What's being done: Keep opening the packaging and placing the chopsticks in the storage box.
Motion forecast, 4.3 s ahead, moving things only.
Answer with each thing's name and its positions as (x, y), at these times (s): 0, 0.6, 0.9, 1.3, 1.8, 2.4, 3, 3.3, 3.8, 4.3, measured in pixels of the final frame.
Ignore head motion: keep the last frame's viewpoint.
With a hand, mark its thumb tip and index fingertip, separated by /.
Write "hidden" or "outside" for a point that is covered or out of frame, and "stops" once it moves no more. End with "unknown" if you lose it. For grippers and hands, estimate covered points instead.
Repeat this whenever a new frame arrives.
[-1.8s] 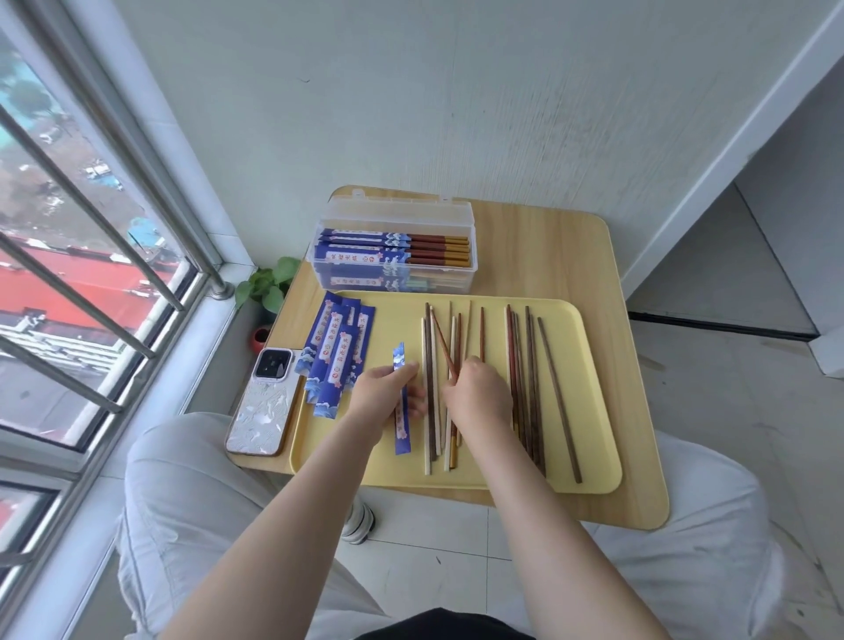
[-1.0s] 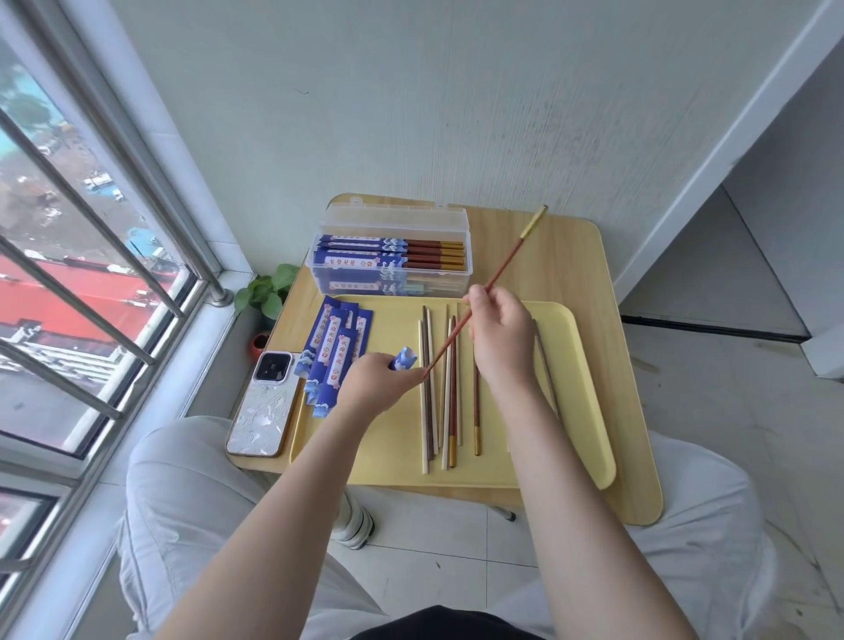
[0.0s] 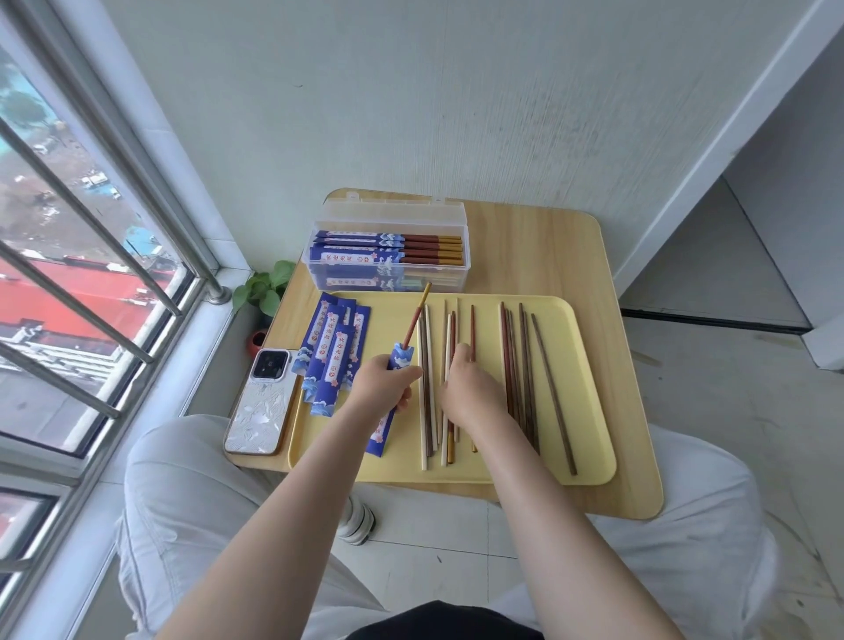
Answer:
blue paper chopstick sleeve: (388, 400) (387, 407) (385, 404) (390, 390) (402, 386) (413, 373) (422, 315) (384, 251) (364, 254) (357, 256)
red chopstick with gold end: (406, 340) (405, 349) (402, 345) (419, 344) (433, 348) (441, 356) (448, 307) (441, 255) (409, 263) (405, 261)
red chopstick with gold end: (451, 387) (462, 385) (445, 322) (491, 286) (462, 287) (451, 335) (446, 301) (440, 247) (408, 256) (404, 255)
left hand: (418, 368)/(409, 375) (412, 372)/(406, 382) (410, 369)/(403, 377) (423, 373)/(409, 383) (437, 374)/(425, 383) (443, 379)/(431, 385) (439, 309)/(419, 319) (424, 275)/(394, 216) (403, 270)/(378, 236) (346, 322)/(335, 317)
right hand: (455, 382)/(460, 349) (450, 378)/(448, 335) (458, 334)/(445, 319) (478, 288)/(462, 308) (450, 300)/(490, 256) (503, 284)/(518, 255) (508, 278)/(492, 276) (508, 253)/(498, 250) (472, 221)/(464, 219) (399, 312)/(389, 322)

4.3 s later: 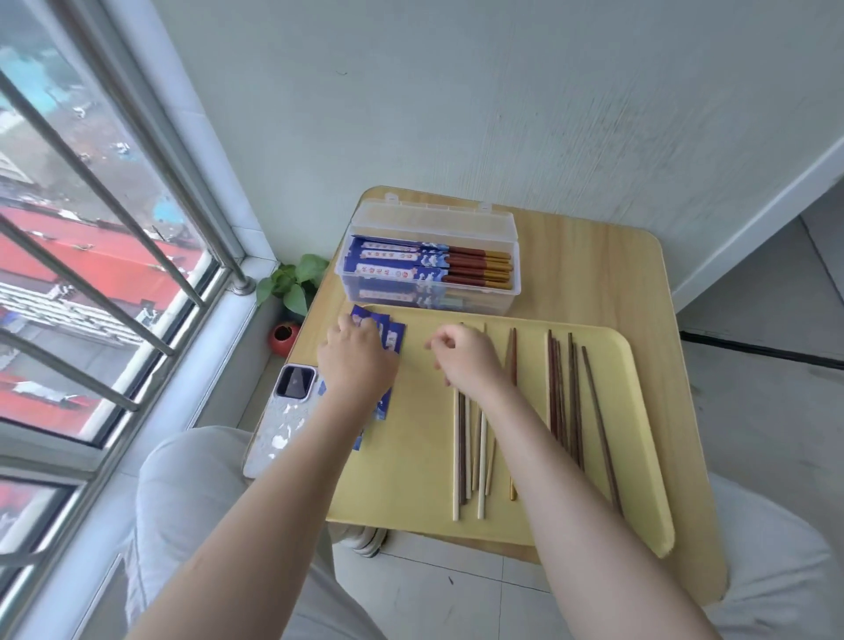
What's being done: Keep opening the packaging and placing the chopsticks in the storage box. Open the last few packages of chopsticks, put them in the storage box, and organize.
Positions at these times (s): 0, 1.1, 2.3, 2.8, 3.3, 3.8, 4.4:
blue paper chopstick sleeve: (386, 363) (431, 396) (422, 401) (415, 368) (412, 367) (442, 360) (426, 362)
red chopstick with gold end: (513, 402) (513, 402) (569, 335) (586, 345) (580, 344) (514, 352) (483, 356)
left hand: (380, 343)/(367, 336) (444, 361)/(440, 360) (411, 359)/(431, 373) (424, 370)/(421, 370) (430, 367)/(430, 368) (458, 363)/(460, 365) (454, 363)/(457, 370)
right hand: (439, 337)/(426, 347) (490, 382)/(485, 391) (557, 325)/(543, 353) (582, 336)/(559, 353) (574, 336)/(552, 346) (502, 352)/(502, 354) (542, 346)/(552, 325)

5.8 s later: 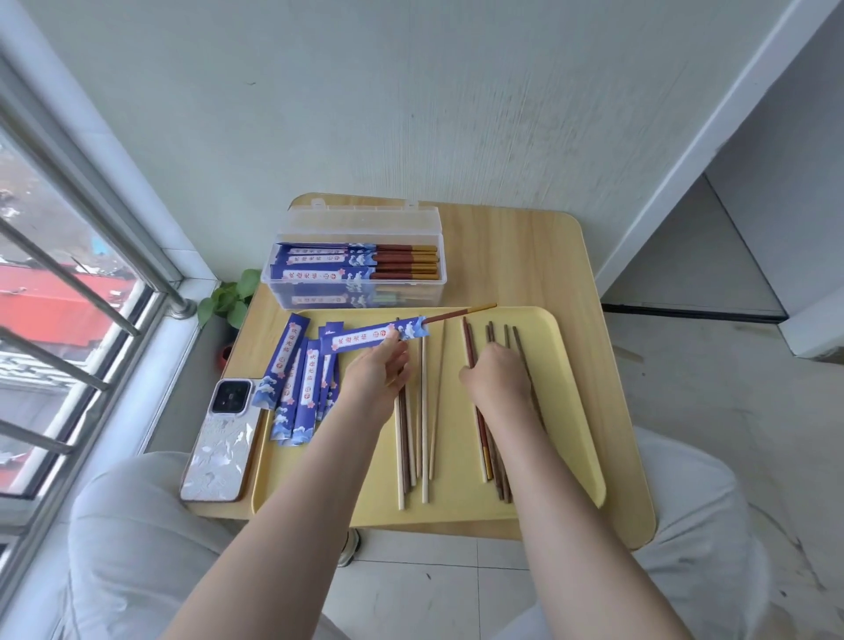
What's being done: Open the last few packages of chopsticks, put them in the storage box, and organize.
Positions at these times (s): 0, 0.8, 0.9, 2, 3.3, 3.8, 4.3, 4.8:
blue paper chopstick sleeve: (376, 335) (378, 341) (377, 341) (339, 334) (348, 331) (339, 307) (324, 258) (323, 272)
red chopstick with gold end: (427, 321) (430, 330) (430, 330) (393, 307) (404, 318) (404, 298) (375, 249) (375, 270)
red chopstick with gold end: (476, 400) (452, 404) (453, 404) (465, 303) (440, 318) (404, 305) (375, 257) (376, 276)
left hand: (402, 330)/(404, 340) (401, 339)/(403, 344) (401, 339)/(404, 344) (365, 328)/(374, 331) (374, 334)/(381, 339) (365, 307)/(371, 316) (349, 263)/(355, 272) (322, 357)/(322, 353)
right hand: (474, 366)/(482, 369) (447, 370)/(457, 368) (450, 371)/(458, 370) (458, 332)/(450, 317) (473, 305)/(461, 321) (483, 288)/(481, 289) (447, 272)/(446, 257) (411, 323)/(395, 318)

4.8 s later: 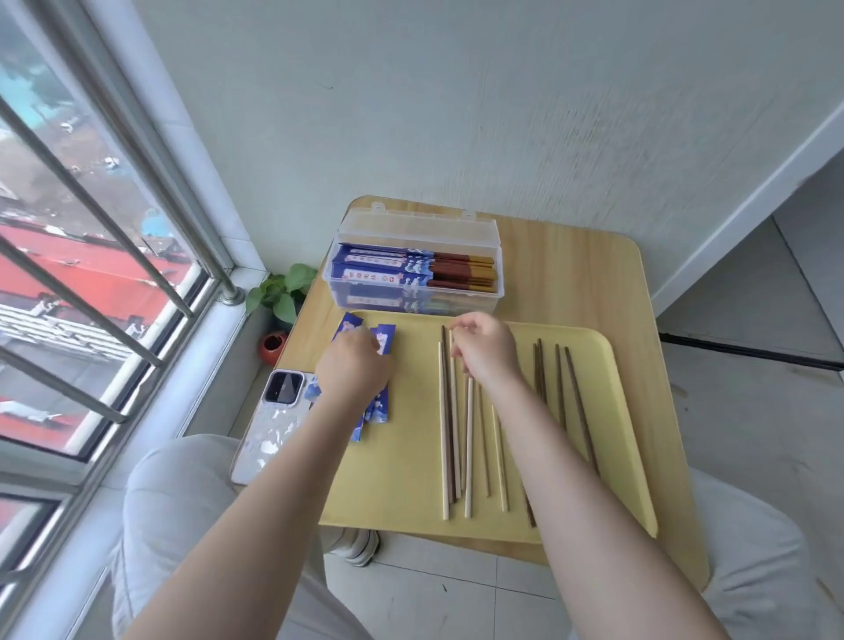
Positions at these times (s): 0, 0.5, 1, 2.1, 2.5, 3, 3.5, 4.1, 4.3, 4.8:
blue paper chopstick sleeve: hidden (362, 372) (374, 391) (442, 375) (427, 398) (422, 456) (421, 458) (424, 473) (422, 490) (426, 493)
pale bamboo chopstick: (470, 435) (470, 435) (470, 435) (470, 435) (470, 435) (472, 421) (477, 416) (519, 384) (559, 380) (548, 402)
left hand: (374, 358)/(373, 354) (368, 384)/(368, 369) (370, 373)/(364, 352) (434, 386)/(443, 349) (449, 411)/(420, 412) (441, 419)/(439, 443) (444, 424)/(438, 447) (440, 411)/(452, 426) (442, 423)/(457, 455) (448, 436)/(452, 480)
right hand: (465, 334)/(450, 327) (445, 384)/(436, 385) (444, 389)/(430, 389) (475, 393)/(474, 376) (469, 432)/(473, 420) (476, 441)/(481, 435) (480, 437)/(484, 435) (507, 393)/(502, 382) (559, 378)/(542, 375) (572, 389)/(550, 390)

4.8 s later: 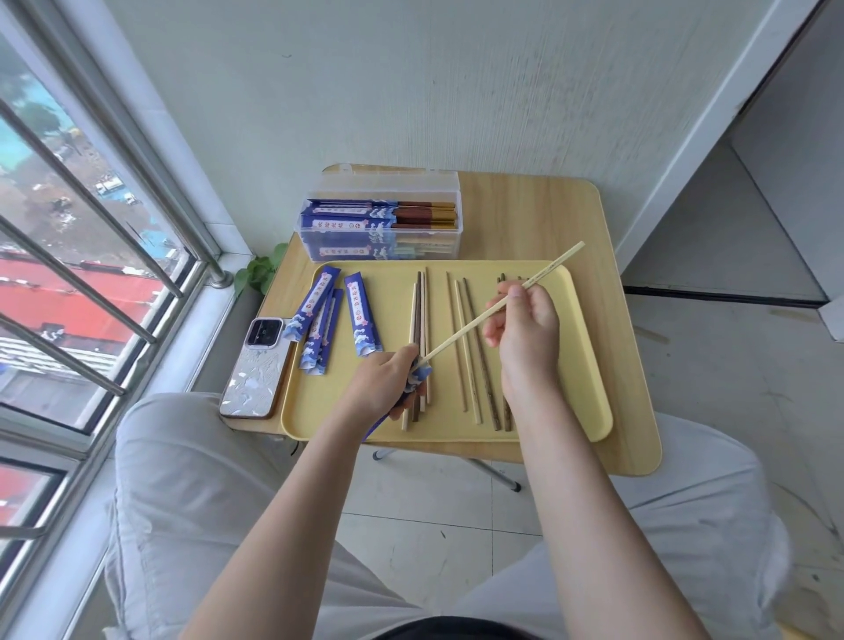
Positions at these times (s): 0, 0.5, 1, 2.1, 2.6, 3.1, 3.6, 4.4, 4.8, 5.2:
blue paper chopstick sleeve: (396, 400) (401, 404) (394, 422) (388, 432) (392, 431) (396, 407) (382, 263) (352, 198) (351, 206) (351, 206)
pale bamboo chopstick: (498, 305) (425, 335) (389, 354) (405, 360) (430, 373) (430, 328) (427, 245) (399, 197) (401, 209) (401, 209)
pale bamboo chopstick: (468, 352) (468, 352) (458, 332) (489, 299) (467, 326) (436, 328) (429, 246) (398, 201) (401, 213) (401, 213)
left hand: (413, 349)/(419, 387) (416, 337)/(430, 360) (403, 352)/(411, 363) (405, 360)/(418, 373) (434, 354)/(442, 390) (422, 302)/(432, 334) (420, 226)/(410, 264) (383, 219)/(364, 195) (358, 236)/(354, 246) (357, 332)/(360, 307)
right hand: (519, 290)/(499, 293) (432, 338)/(430, 352) (474, 363)/(476, 361) (506, 283)/(485, 294) (480, 301)/(465, 303) (413, 329)/(420, 327) (455, 221)/(448, 224) (442, 193)/(445, 194) (428, 227)/(416, 223) (371, 337)/(388, 330)

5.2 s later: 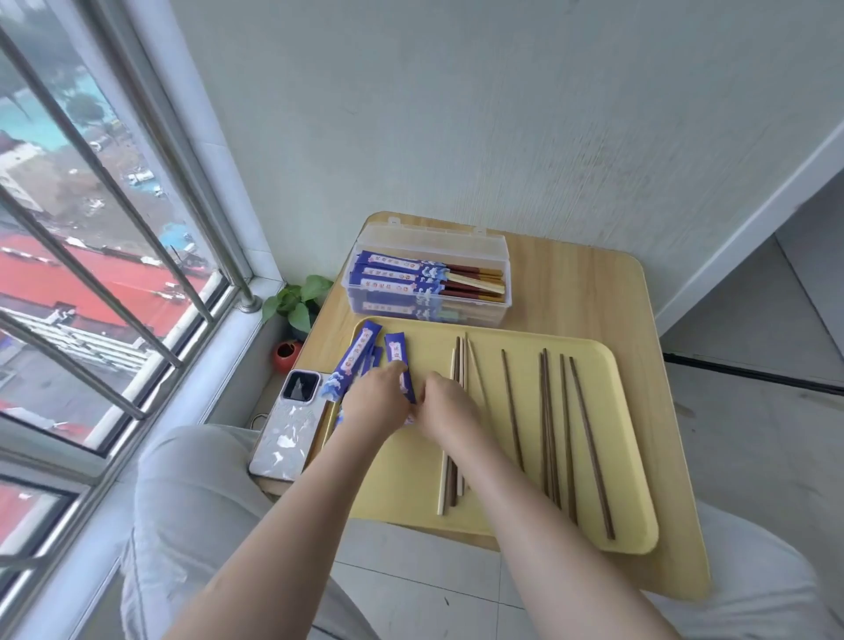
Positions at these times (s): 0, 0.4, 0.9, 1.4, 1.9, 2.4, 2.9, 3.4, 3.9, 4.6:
blue paper chopstick sleeve: (401, 369) (398, 375) (421, 352) (425, 372) (430, 436) (429, 438) (451, 398) (410, 385) (426, 405) (440, 440)
thin tan wooden chopstick: (480, 389) (480, 389) (480, 389) (480, 389) (480, 389) (487, 422) (463, 381) (461, 365) (529, 358) (484, 379)
left hand: (394, 398)/(398, 369) (388, 401)/(393, 366) (395, 383)/(402, 341) (433, 381)/(420, 393) (445, 405)/(437, 428) (446, 405)/(438, 429) (468, 369)/(474, 378) (412, 350)/(424, 353) (448, 388)/(444, 386) (478, 415)/(468, 421)
right hand: (407, 405)/(425, 397) (405, 409)/(425, 404) (427, 386)/(434, 394) (470, 376)/(468, 382) (491, 399)/(494, 401) (486, 407)/(495, 418) (463, 396)/(461, 405) (497, 372)/(493, 365) (545, 350)/(531, 355) (482, 372)/(469, 377)

